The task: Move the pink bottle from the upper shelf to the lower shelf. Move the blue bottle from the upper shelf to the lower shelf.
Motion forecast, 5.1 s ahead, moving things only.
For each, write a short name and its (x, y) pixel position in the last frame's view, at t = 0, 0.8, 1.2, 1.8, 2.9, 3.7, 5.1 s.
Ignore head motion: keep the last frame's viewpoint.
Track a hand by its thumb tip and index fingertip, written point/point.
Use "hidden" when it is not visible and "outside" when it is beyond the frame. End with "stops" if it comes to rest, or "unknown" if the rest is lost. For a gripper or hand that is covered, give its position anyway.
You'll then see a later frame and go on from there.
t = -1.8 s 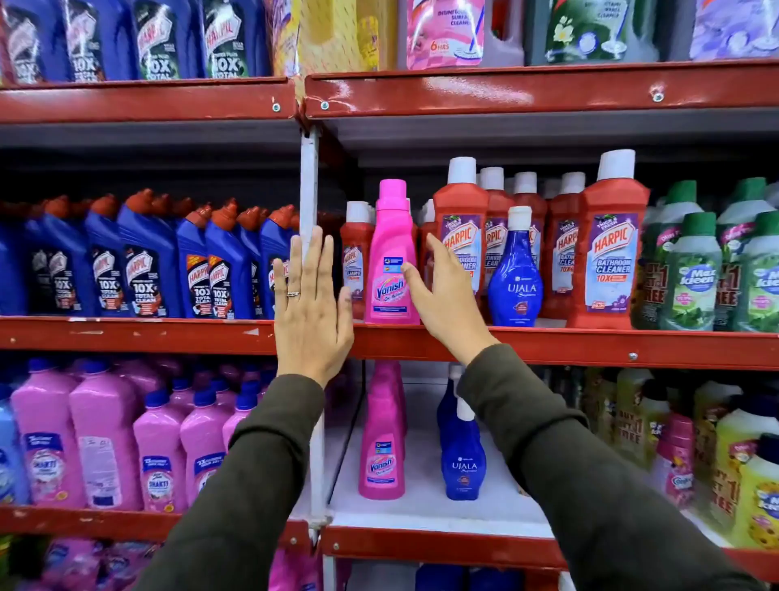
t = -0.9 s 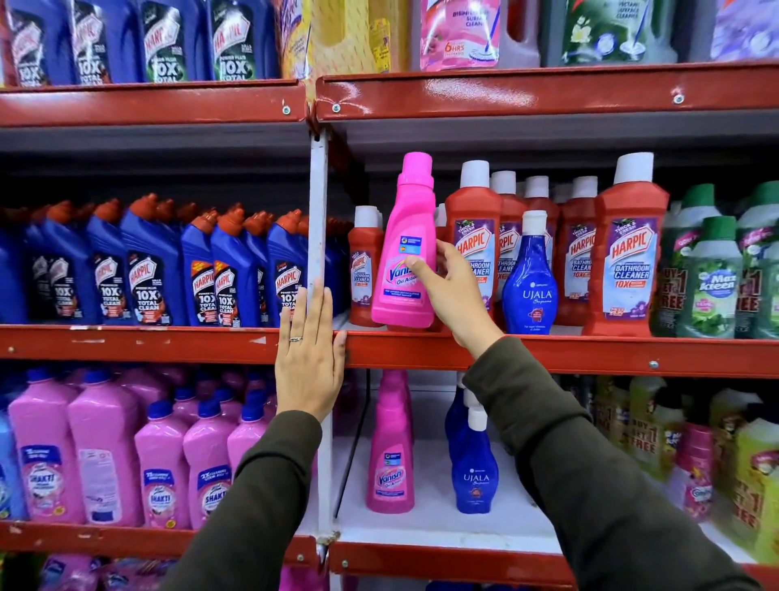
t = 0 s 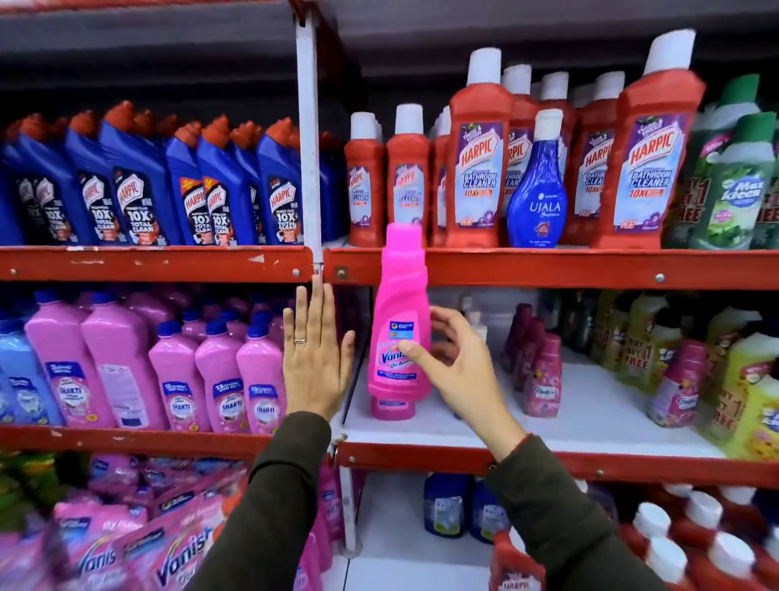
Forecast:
pink Vanish bottle: (400, 317) (390, 386) stops
blue Ujala bottle: (539, 188) (539, 188) (539, 188) (539, 188) (539, 189) (549, 175) (487, 395)
left hand: (342, 327)/(319, 285) (347, 413)/(325, 376) (347, 412)/(326, 377) (354, 405)/(330, 366) (437, 249)/(415, 204) (438, 251)/(414, 205) (415, 416)/(392, 379)
right hand: (402, 343)/(420, 313) (391, 404)/(406, 379) (390, 405)/(403, 379) (420, 376)/(438, 342) (553, 201)/(555, 178) (565, 182)/(562, 161) (496, 405)/(496, 383)

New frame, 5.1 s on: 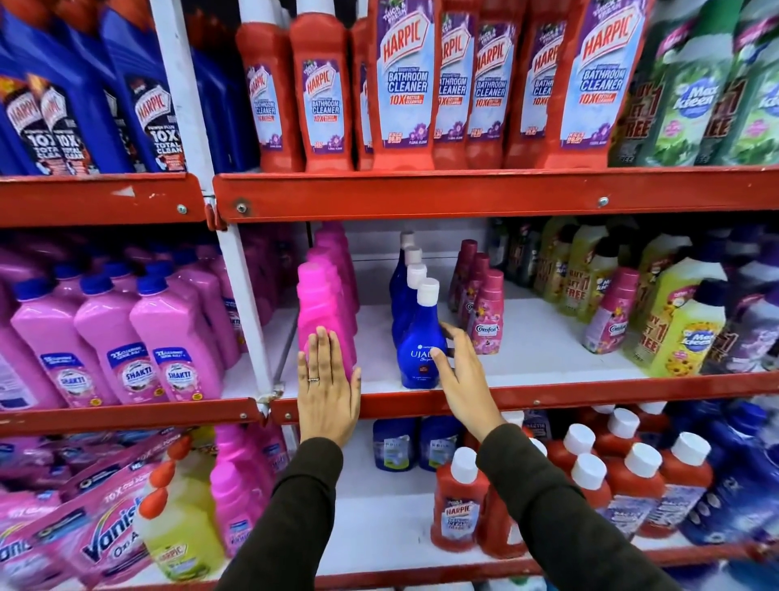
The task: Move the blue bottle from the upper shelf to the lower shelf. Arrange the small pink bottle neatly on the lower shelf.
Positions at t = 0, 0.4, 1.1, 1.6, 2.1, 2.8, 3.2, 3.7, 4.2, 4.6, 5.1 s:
blue Ujala bottle: (422, 340) (422, 342) (443, 327) stops
small pink Comfort bottle: (610, 312) (610, 312) (610, 312) (610, 307) (584, 314) (502, 337) (502, 336) (506, 337) (503, 337) stops
left hand: (352, 366)/(322, 330) (352, 365)/(321, 329) (445, 359)/(422, 320) (444, 359)/(422, 321) (444, 359)/(423, 320) (444, 360)/(422, 321) (444, 361)/(424, 321) (511, 357)/(472, 319) (482, 333)/(494, 333) (482, 337)/(478, 334) (392, 354)/(385, 335)
right hand: (436, 348)/(436, 325) (433, 350)/(436, 324) (550, 320)/(575, 301) (607, 290)/(644, 277) (579, 292)/(599, 284) (484, 313)/(507, 301) (483, 314)/(508, 301) (534, 320)/(511, 321) (532, 334)/(504, 335) (535, 337)/(517, 332) (456, 351)/(442, 341)

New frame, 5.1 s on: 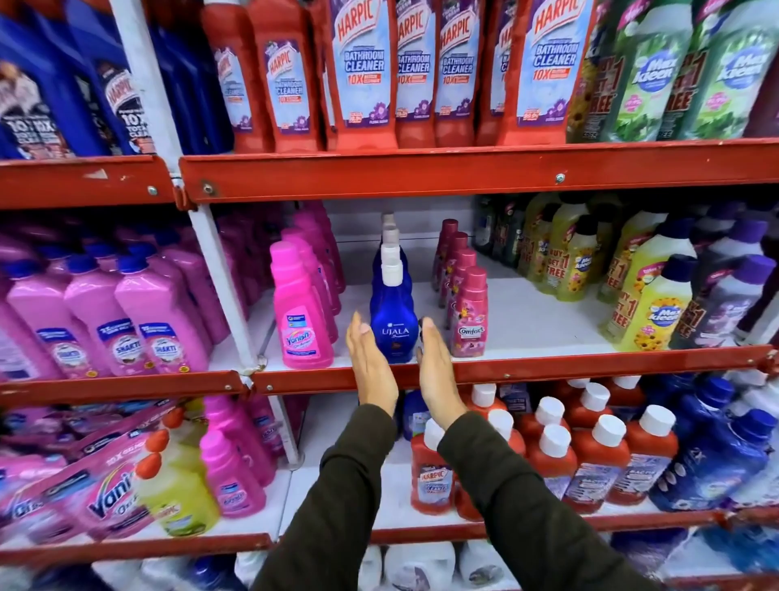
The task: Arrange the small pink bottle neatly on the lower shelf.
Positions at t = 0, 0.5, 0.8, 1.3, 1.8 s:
left hand: (363, 329)/(360, 312) (370, 322)/(383, 320) (368, 321)/(362, 313) (266, 330)/(262, 319) (274, 323)/(290, 320)
right hand: (424, 326)/(415, 317) (417, 327)/(406, 319) (426, 326)/(420, 315) (335, 330)/(334, 323) (326, 330)/(321, 332)

